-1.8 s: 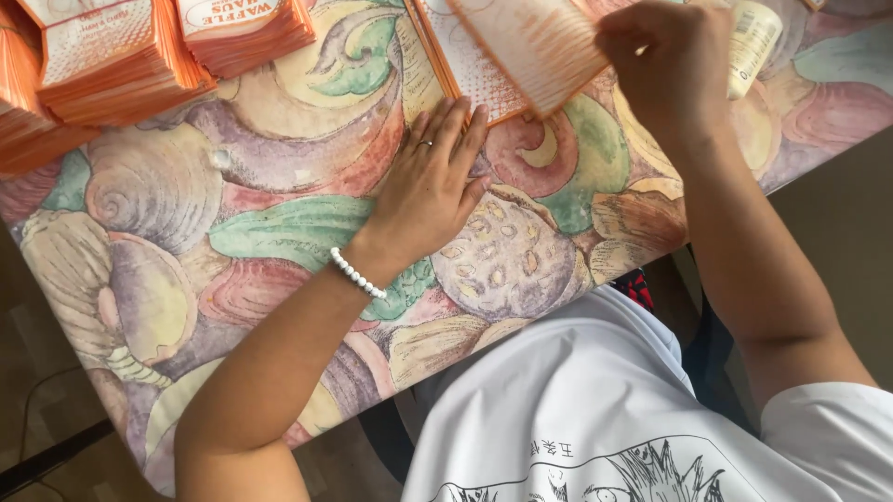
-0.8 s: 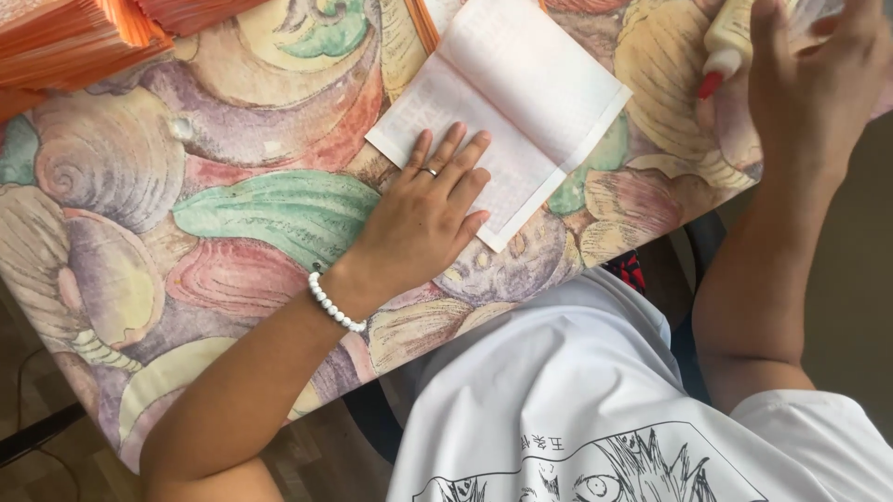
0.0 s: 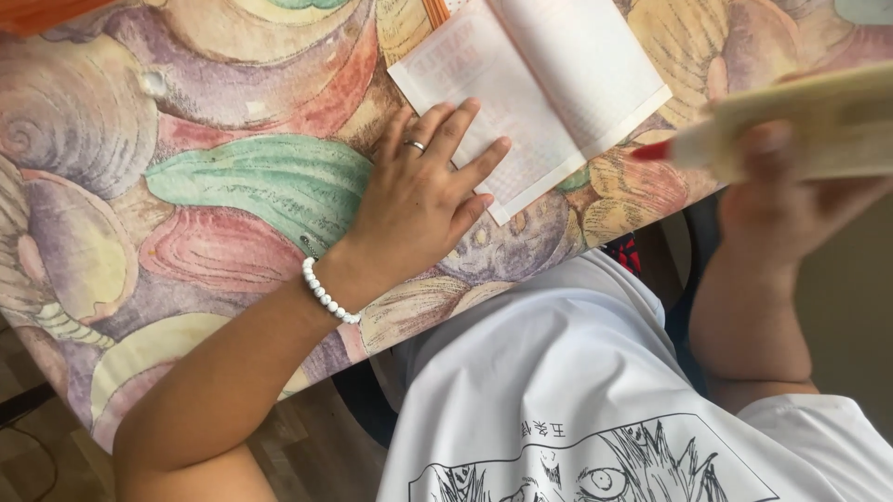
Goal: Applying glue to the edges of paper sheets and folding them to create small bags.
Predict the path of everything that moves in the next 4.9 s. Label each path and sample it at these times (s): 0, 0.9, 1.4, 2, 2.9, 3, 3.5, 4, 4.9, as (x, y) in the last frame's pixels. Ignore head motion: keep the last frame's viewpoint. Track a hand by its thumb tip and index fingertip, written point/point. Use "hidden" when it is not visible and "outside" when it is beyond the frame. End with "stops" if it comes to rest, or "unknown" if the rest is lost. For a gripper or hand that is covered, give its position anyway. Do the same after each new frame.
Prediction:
orange and white printed paper sheet: (530, 86) (530, 96) (529, 99) (533, 102) (533, 98) (533, 97) (541, 93) (577, 75) (574, 89)
glue bottle with red nozzle: (802, 128) (683, 147) (681, 148) (645, 172) (696, 150) (747, 128) (818, 104) (754, 154) (643, 179)
left hand: (490, 197)/(506, 143) (498, 202)/(506, 145) (498, 200)/(506, 140) (500, 201)/(508, 136) (498, 203)/(509, 139) (500, 203)/(511, 139) (543, 166)/(572, 143) (530, 189)/(558, 148) (537, 184)/(561, 142)
right hand: (775, 111)/(836, 85) (624, 133)/(658, 120) (629, 135)/(660, 124) (603, 160)/(639, 143) (652, 133)/(695, 122) (707, 108)/(743, 98) (847, 100)/(785, 102) (697, 144)/(771, 125) (593, 172)/(627, 154)

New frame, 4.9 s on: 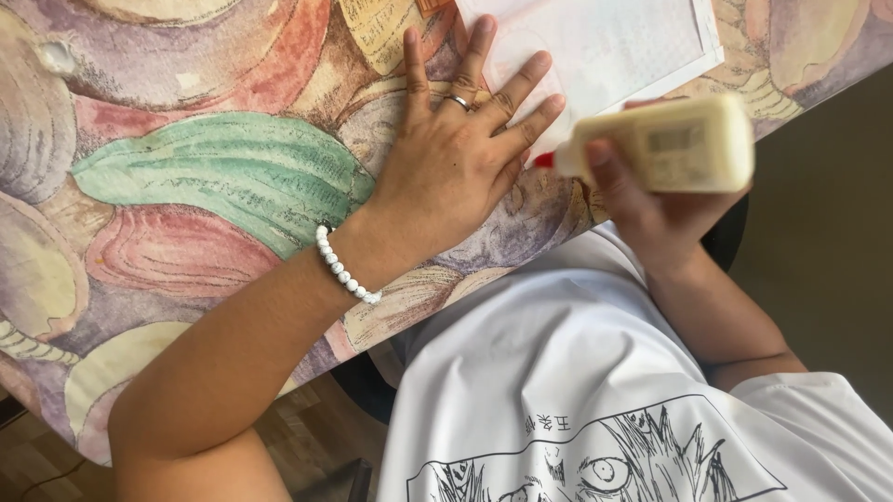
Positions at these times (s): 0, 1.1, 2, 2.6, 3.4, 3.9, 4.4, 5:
orange and white printed paper sheet: (579, 35) (581, 34) (581, 30) (575, 26) (551, 21) (549, 29) (582, 70) (598, 180)
glue bottle with red nozzle: (663, 145) (766, 99) (841, 74) outside (881, 62) outside outside outside
left hand: (537, 155)/(564, 102) (532, 156)/(567, 102) (533, 153)/(567, 102) (529, 154)/(562, 107) (498, 156)/(528, 119) (501, 166)/(520, 138) (505, 157)/(519, 131) (449, 29)/(503, 112)
right hand: (602, 137)/(643, 114) (705, 76)/(764, 64) (796, 36)/(824, 47) outside/(891, 24) (833, 40)/outside unknown

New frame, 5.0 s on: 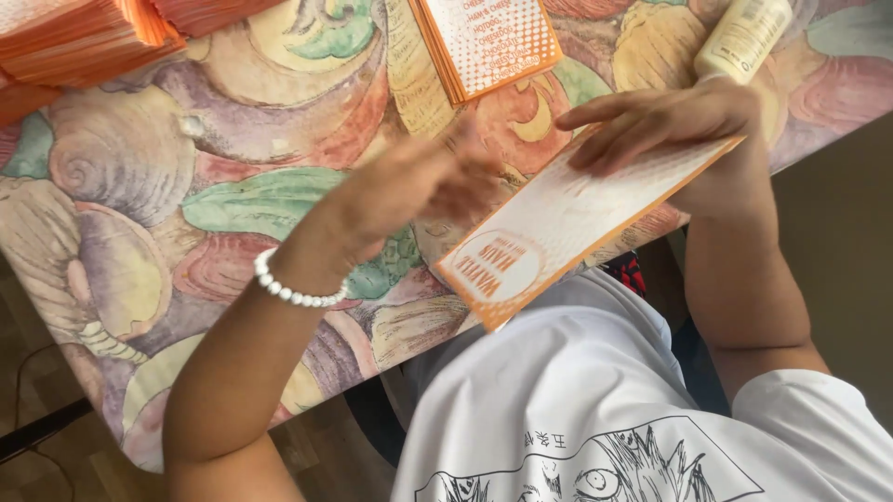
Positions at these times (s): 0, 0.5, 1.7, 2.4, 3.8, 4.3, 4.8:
orange and white printed paper sheet: (572, 220) (589, 171) (562, 172) (526, 140) (565, 147) (559, 154) (531, 168)
left hand: (470, 120)/(506, 176) (515, 172)/(529, 187) (500, 170)/(511, 147) (425, 121)/(438, 90) (466, 121)/(471, 117) (482, 163)/(474, 100) (490, 233)/(493, 157)
right hand: (626, 185)/(608, 175) outside (593, 140)/(667, 56) (592, 222)/(608, 64) (637, 96)/outside (587, 86)/(594, 47) (525, 145)/(506, 141)

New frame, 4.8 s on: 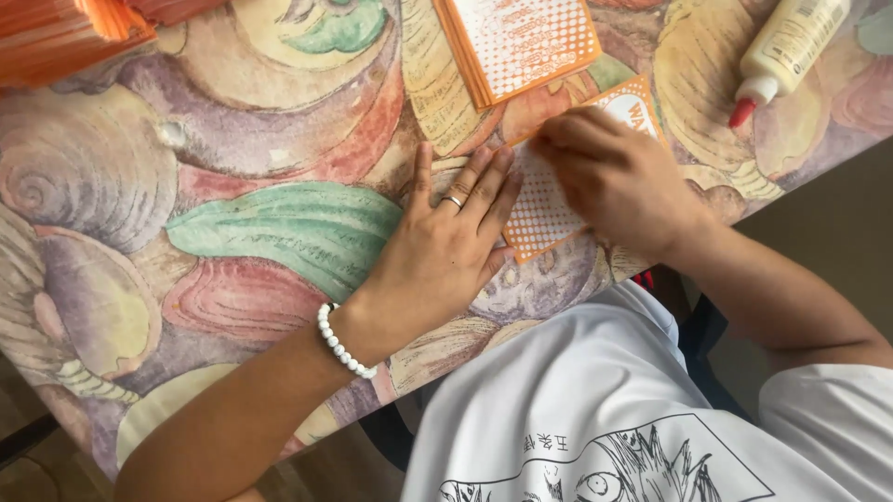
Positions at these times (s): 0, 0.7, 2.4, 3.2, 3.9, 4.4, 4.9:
orange and white printed paper sheet: (522, 35) (522, 35) (522, 35) (616, 14) (555, 111) (610, 129) (599, 136)
glue bottle with red nozzle: (795, 38) (795, 38) (795, 38) (795, 38) (795, 38) (841, 52) (751, 204)
left hand: (517, 251)/(523, 168) (487, 249)/(511, 182) (483, 167)/(491, 99) (481, 155)/(494, 82) (491, 242)/(510, 202) (530, 259)/(561, 204) (520, 271)/(540, 233)

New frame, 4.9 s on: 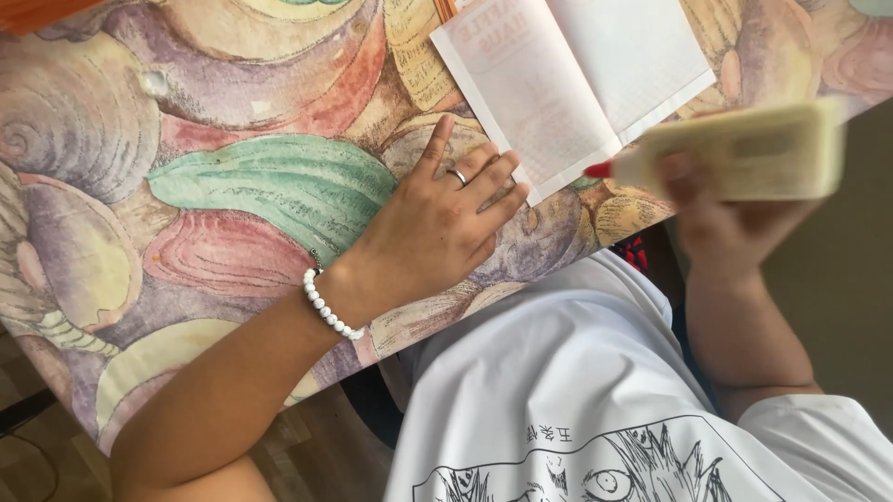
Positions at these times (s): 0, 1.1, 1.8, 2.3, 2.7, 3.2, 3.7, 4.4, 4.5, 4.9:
orange and white printed paper sheet: (575, 70) (573, 80) (573, 79) (571, 76) (574, 77) (587, 73) (585, 93) (598, 47) (604, 48) (585, 60)
glue bottle with red nozzle: (737, 153) (660, 175) (733, 134) (694, 168) (723, 137) (758, 121) outside (757, 133) (706, 143) (706, 141)
left hand: (503, 228)/(524, 190) (509, 230)/(528, 187) (509, 226)/(528, 189) (511, 225)/(528, 188) (509, 223)/(529, 186) (513, 214)/(524, 192) (531, 170)/(583, 155) (542, 177)/(567, 138) (551, 173)/(571, 137) (539, 172)/(567, 137)
right hand: (693, 144)/(780, 124) (618, 174)/(724, 167) (691, 121)/(736, 119) (653, 159)/(701, 140) (679, 130)/(714, 122) (703, 110)/(734, 117) (888, 70)/(838, 71) (677, 138)/(721, 110) (629, 152)/(666, 131) (637, 135)/(700, 91)

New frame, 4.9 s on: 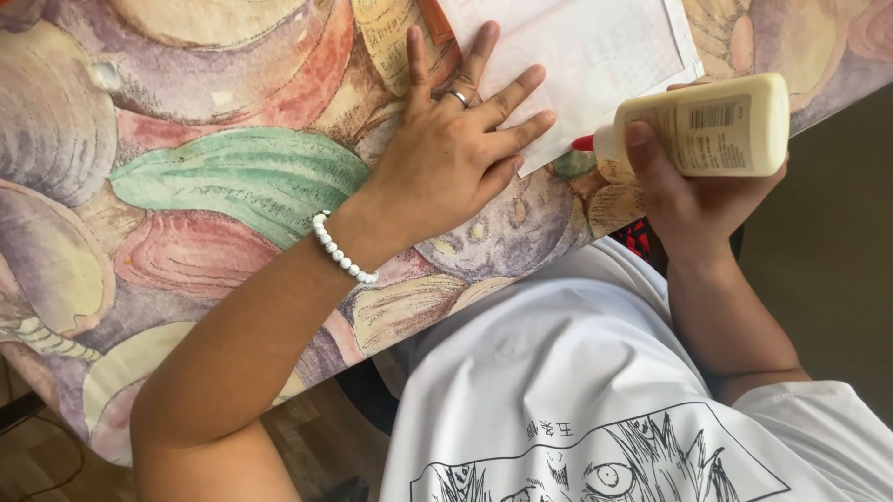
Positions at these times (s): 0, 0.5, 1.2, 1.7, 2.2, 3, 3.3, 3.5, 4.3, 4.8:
orange and white printed paper sheet: (565, 39) (566, 37) (563, 40) (563, 40) (566, 43) (560, 41) (509, 63) (508, 65) (556, 87) (500, 188)
glue bottle with red nozzle: (700, 130) (748, 112) (749, 116) (766, 100) (800, 88) (864, 45) outside outside stops
left hand: (525, 160)/(555, 121) (524, 159)/(554, 120) (521, 160)/(553, 120) (520, 160)/(551, 121) (518, 160)/(550, 121) (518, 158)/(544, 126) (496, 196)/(501, 164) (497, 198)/(491, 183) (357, 39)/(408, 61) (485, 193)/(491, 211)
right hand: (629, 119)/(701, 68) (686, 93)/(725, 94) (690, 97)/(754, 77) (719, 84)/(803, 78) (747, 63)/(813, 50) (852, 14)/(832, 46) unknown

